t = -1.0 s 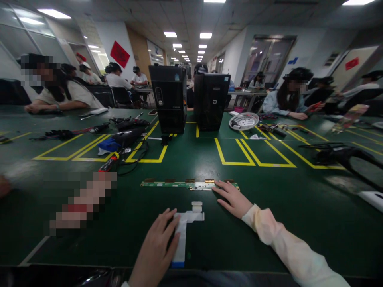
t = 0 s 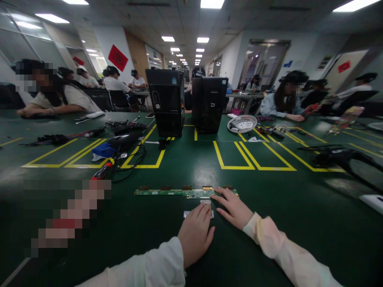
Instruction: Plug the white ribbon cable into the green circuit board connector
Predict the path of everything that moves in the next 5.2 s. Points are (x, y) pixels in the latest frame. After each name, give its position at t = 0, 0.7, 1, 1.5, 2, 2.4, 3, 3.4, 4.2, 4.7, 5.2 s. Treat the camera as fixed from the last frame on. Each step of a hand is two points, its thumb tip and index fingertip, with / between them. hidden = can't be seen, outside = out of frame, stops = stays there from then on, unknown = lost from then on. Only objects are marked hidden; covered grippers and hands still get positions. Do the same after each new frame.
left hand: (214, 228)/(213, 211) (213, 226)/(213, 210) (211, 226)/(212, 208) (212, 226)/(212, 207) (210, 224)/(211, 206) (210, 223)/(212, 205) (208, 221)/(212, 205) (204, 207)/(209, 198) (150, 232)/(150, 215) (153, 229)/(152, 211) (153, 230)/(151, 211)
right hand: (218, 209)/(211, 197) (219, 210)/(211, 197) (219, 210)/(211, 197) (219, 210)/(211, 197) (219, 211)/(211, 197) (220, 211)/(211, 197) (220, 211)/(211, 197) (219, 211)/(211, 197) (219, 210)/(211, 196) (218, 208)/(210, 197) (214, 223)/(204, 204)

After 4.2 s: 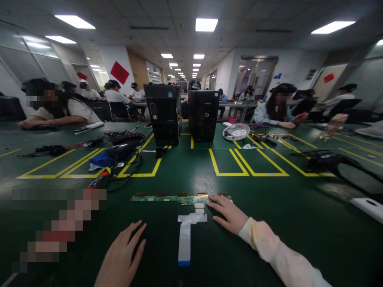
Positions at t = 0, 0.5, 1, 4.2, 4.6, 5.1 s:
white ribbon cable: (186, 226) (186, 226) (188, 226) hidden (272, 218) (176, 241)
long green circuit board: (181, 199) (180, 200) (183, 200) (319, 198) stops
right hand: (214, 218)/(206, 203) (212, 216)/(205, 205) (208, 232)/(198, 211) unknown

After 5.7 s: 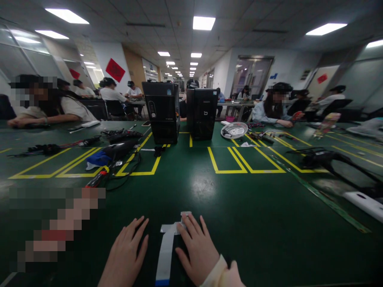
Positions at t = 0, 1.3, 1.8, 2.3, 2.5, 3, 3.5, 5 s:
white ribbon cable: (169, 238) (168, 236) (168, 236) (168, 236) (168, 236) (168, 236) (168, 236) (185, 221)
long green circuit board: (312, 191) (303, 195) (287, 197) (272, 198) (243, 195) (180, 200) (180, 196) (182, 197)
left hand: (148, 237)/(148, 219) (147, 239)/(147, 220) (147, 239)/(147, 220) (147, 238)/(147, 219) (148, 238)/(147, 220) (147, 238)/(148, 219) (149, 239)/(150, 220) (209, 229)/(207, 212)
right hand: (177, 251)/(175, 224) (309, 211)/(311, 208) unknown

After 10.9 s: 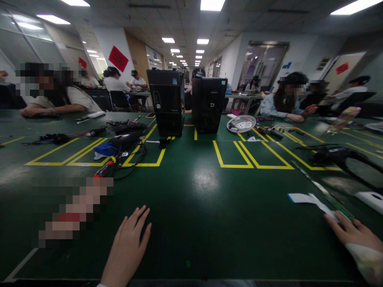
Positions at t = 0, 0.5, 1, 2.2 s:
white ribbon cable: hidden hidden (314, 203) (181, 236)

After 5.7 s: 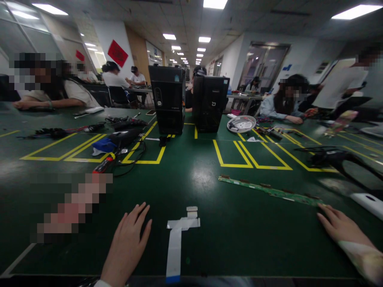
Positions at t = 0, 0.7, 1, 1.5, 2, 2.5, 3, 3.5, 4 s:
white ribbon cable: (177, 233) (177, 233) (177, 233) (177, 233) (177, 233) (175, 225) (183, 219) stops
long green circuit board: hidden (195, 187) (194, 188) (193, 187) (182, 195) (181, 194) (182, 193) (182, 192) hidden
left hand: (151, 222)/(150, 206) (151, 222)/(149, 206) (150, 222)/(149, 206) (151, 222)/(149, 206) (155, 222)/(156, 206) (201, 234)/(202, 215) (208, 231)/(207, 210) stops

